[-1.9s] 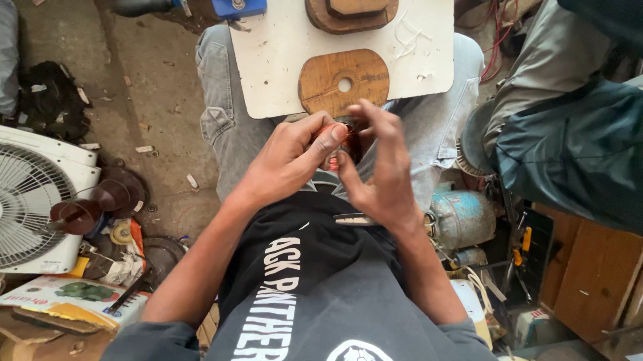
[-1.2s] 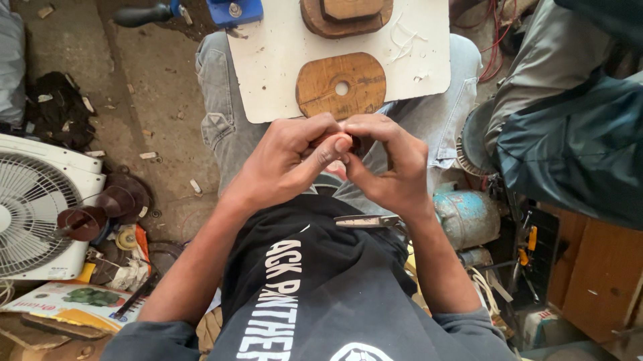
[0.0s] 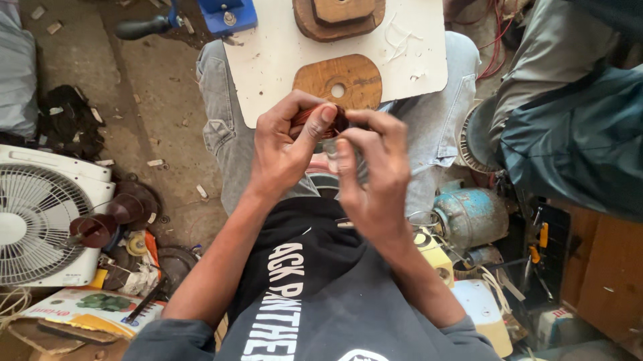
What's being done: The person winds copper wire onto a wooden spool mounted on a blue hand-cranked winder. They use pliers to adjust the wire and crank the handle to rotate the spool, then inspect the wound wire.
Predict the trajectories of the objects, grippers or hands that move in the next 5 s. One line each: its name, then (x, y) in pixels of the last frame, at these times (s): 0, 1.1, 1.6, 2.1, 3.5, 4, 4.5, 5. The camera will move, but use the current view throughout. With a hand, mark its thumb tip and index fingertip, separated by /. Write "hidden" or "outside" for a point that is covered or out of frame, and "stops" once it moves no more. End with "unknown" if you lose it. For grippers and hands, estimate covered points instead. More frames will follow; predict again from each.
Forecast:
copper wire coil: (327, 120) (341, 142) (350, 133) (361, 169) (342, 182) (348, 164) (359, 153) (379, 149)
left hand: (329, 112)/(330, 111) (357, 141)/(349, 136) (340, 128)/(345, 136) (374, 183)/(373, 163) (342, 161)/(340, 166) (344, 161)/(344, 164) (348, 150)/(353, 155) (362, 121)/(360, 109)
right hand: (341, 139)/(345, 132) (385, 117)/(387, 102) (347, 150)/(348, 147) (387, 161)/(381, 160) (355, 175)/(370, 167) (365, 153)/(362, 153) (373, 158)/(380, 140) (398, 145)/(382, 127)

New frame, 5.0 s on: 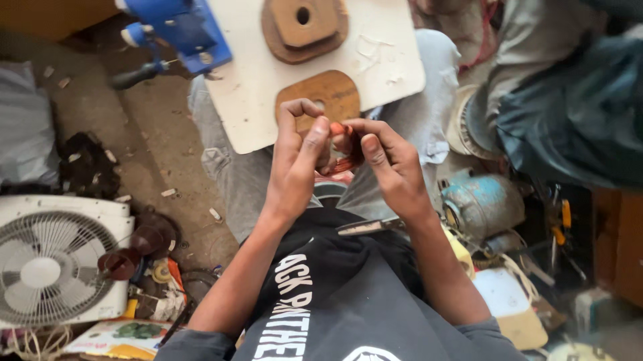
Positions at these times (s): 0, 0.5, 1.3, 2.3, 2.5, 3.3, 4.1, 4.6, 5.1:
copper wire coil: (344, 146) (503, 213) hidden hidden hidden hidden hidden hidden hidden
flat oval wooden plate: (321, 98) (321, 98) (321, 98) (321, 98) (321, 98) (298, 26) (302, 14) (299, 34) (306, 52)
left hand: (319, 122)/(319, 111) (509, 160)/(515, 153) (409, 140)/(398, 125) (405, 206)/(414, 187) (343, 204)/(348, 183) (286, 76)/outside (300, 79)/(275, 63) (295, 59)/(294, 53) (302, 68)/(300, 58)
right hand: (361, 139)/(345, 125) (515, 226)/(523, 211) outside (481, 150)/(483, 142) (366, 105)/(368, 76) (319, 59)/outside outside (312, 16)/outside (321, 41)/(304, 12)

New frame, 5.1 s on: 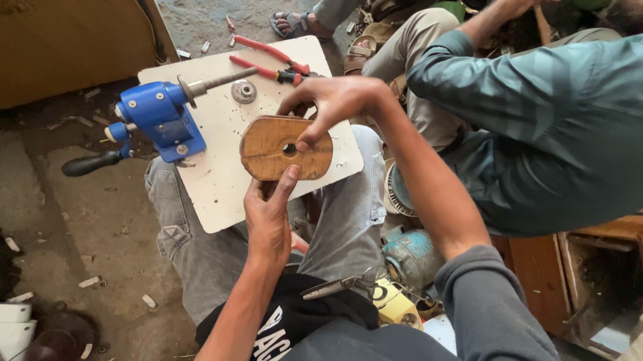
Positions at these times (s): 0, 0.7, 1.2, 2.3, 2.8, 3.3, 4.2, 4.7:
flat oval wooden plate: (286, 148) (305, 226) (312, 83) (239, 85) (226, 79) (214, 84) (214, 84) (214, 90)
stepped wooden spool block: (286, 119) (328, 178) (348, 63) (278, 62) (262, 60) (246, 69) (245, 69) (241, 75)
round metal washer: (243, 91) (243, 91) (243, 91) hidden hidden hidden (287, 90) (276, 81)
left hand: (292, 172)/(284, 156) (262, 241)/(302, 163) unknown
right hand: (304, 147)/(284, 117) (298, 220)/(338, 169) (308, 110)/(365, 84) (229, 113)/(282, 79) (227, 134)/(271, 88) (243, 138)/(266, 90) (281, 94)/(281, 81) (291, 79)/(271, 79)

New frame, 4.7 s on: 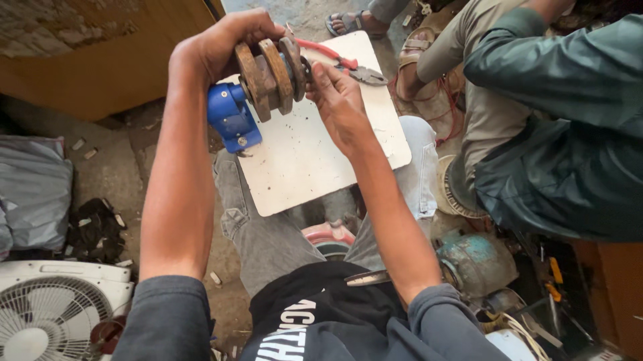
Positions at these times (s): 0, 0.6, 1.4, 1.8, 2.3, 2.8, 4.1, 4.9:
red-handled pliers: (344, 64) (344, 64) (344, 64) (344, 64) (344, 64) (344, 64) (334, 62) (397, 41)
small metal nut: hidden hidden hidden (327, 68) (311, 64) (306, 69) stops
left hand: (276, 28)/(280, 49) (280, 30)/(293, 44) (268, 18)/(276, 31) (278, 27)/(279, 42) (282, 33)/(298, 52) (281, 36)/(289, 44) (254, 13)/(270, 30) (193, 66)/(202, 52)
right hand: (320, 70)/(302, 71) (308, 76)/(296, 68) (309, 82)/(307, 80) (325, 73)/(340, 64) (316, 74)/(308, 53) (305, 55)/(306, 79) (346, 63)/(329, 48) outside

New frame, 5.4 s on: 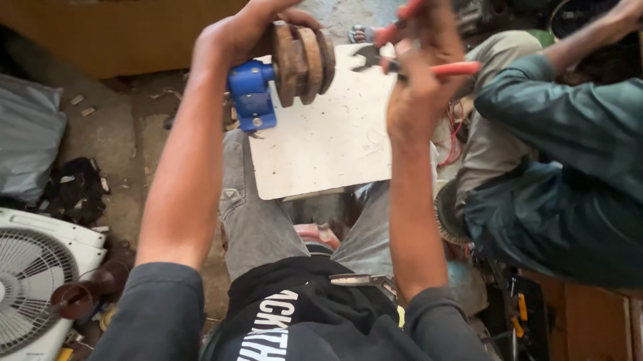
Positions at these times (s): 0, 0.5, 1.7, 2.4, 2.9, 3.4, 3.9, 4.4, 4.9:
flat oval wooden plate: (284, 65) (279, 70) (282, 73) (281, 78) (283, 73) (284, 70) (284, 73) (285, 67) (283, 66)
red-handled pliers: (400, 55) (346, 57) (350, 34) (329, 27) (340, 21) (363, 38) (333, 21) (340, 24) (389, 44)
left hand: outside/(314, 28) (305, 22)/(309, 37) (305, 31)/(316, 31) (300, 34)/(314, 33) (304, 32)/(315, 27) (307, 25)/(312, 35) (307, 25)/(316, 36) (306, 25)/(319, 33) (293, 1)/(320, 26)
right hand: (408, 43)/(417, 12) (350, 76)/(365, 25) (368, 32)/outside outside outside (375, 57)/outside outside outside (421, 7)/(431, 1)

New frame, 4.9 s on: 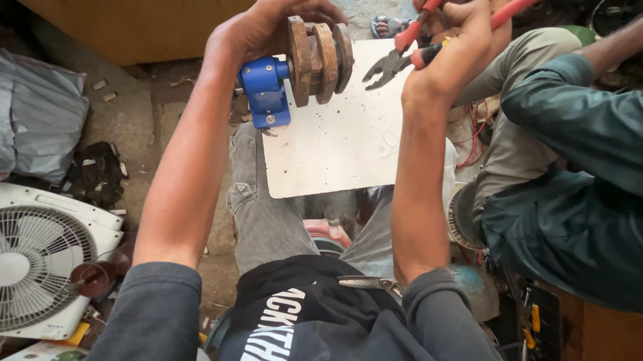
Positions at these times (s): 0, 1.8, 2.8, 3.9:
red-handled pliers: (417, 48) (333, 5) (345, 29) (364, 20)
left hand: outside/(340, 20) (317, 20)/(334, 14) (325, 22)/(337, 16) (325, 15)/(327, 28)
right hand: (453, 7)/(465, 1) outside outside outside/(354, 0)

